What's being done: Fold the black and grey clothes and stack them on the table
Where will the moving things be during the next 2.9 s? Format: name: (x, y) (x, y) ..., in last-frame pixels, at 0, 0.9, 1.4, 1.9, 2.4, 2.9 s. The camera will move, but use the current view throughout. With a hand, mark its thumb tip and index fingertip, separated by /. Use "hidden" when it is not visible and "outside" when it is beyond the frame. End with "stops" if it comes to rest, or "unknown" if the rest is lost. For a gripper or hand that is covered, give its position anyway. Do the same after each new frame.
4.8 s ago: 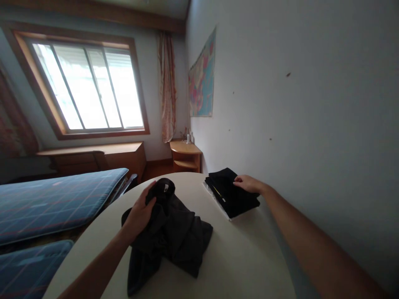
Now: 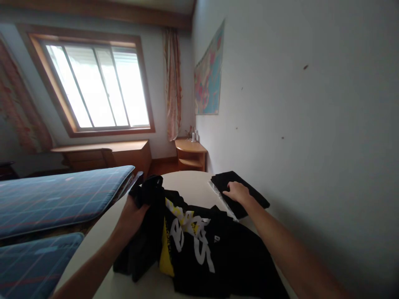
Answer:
dark grey garment: (134, 249) (119, 240) (131, 256) (133, 235) (131, 241) (130, 242)
plain black garment: (152, 208) (134, 216) hidden hidden hidden hidden
black T-shirt with yellow and white print: (203, 245) (174, 227) (183, 279) hidden hidden hidden
plain black garment: (243, 194) (228, 213) (207, 241) (207, 252) stops
off-white garment: (223, 199) hidden hidden (230, 198) (232, 198) (228, 200)
left hand: (152, 196)/(145, 189) (120, 171)/(124, 168) (153, 174)/(156, 174) (166, 224)/(164, 207) (163, 227)/(158, 211) (161, 230)/(155, 214)

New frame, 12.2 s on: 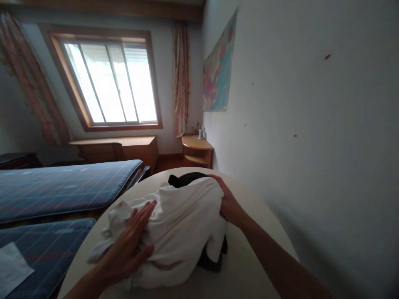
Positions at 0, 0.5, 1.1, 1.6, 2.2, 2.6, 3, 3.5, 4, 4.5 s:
dark grey garment: (212, 259) (197, 250) (204, 268) (193, 250) hidden hidden hidden hidden hidden hidden
plain black garment: (186, 179) (211, 197) hidden hidden hidden hidden hidden hidden hidden hidden
off-white garment: (187, 224) (178, 205) (177, 222) (177, 213) (158, 173) (158, 169) (157, 167) (156, 173) stops
white shirt: (122, 228) (134, 247) (118, 234) (115, 240) (116, 204) (118, 200) stops
left hand: (150, 242)/(152, 209) (137, 204)/(138, 199) (154, 244)/(153, 210) (159, 257)/(167, 224) (158, 198)/(157, 180) (159, 195)/(156, 177) (167, 192)/(161, 179) (188, 217)/(188, 204) unknown
right hand: (206, 201)/(207, 178) (206, 211)/(209, 195) (199, 212)/(200, 198) unknown

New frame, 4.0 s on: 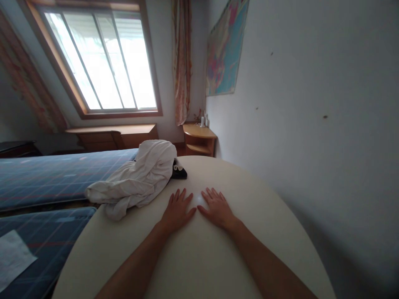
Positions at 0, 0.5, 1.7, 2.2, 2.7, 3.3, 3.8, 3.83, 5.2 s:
off-white garment: (155, 163) (155, 163) (155, 163) (155, 163) (155, 163) (166, 166) (181, 169) (181, 169) hidden
white shirt: (117, 192) (117, 192) (117, 192) (118, 191) (126, 187) (147, 207) (190, 195) (191, 194) (221, 182)

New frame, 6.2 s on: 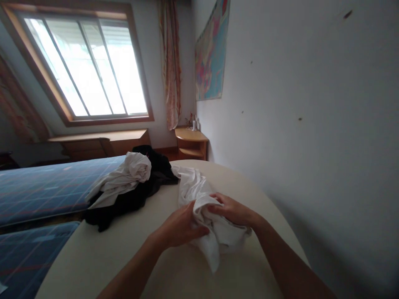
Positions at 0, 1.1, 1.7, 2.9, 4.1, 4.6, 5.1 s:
white shirt: (206, 212) (207, 236) (203, 218) (201, 215) (197, 198) (196, 195) (199, 194)
left hand: (206, 232)/(207, 205) (194, 234)/(201, 218) (189, 216)/(186, 194) (166, 216)/(169, 201) (159, 183)/(160, 184) (183, 207)/(189, 198) (152, 182)/(154, 181)
right hand: (208, 207)/(205, 200) (221, 241)/(208, 220) (210, 217)/(208, 195) (228, 212)/(227, 204) (231, 195)/(227, 194) (230, 198)/(225, 187) (243, 179)/(240, 177)

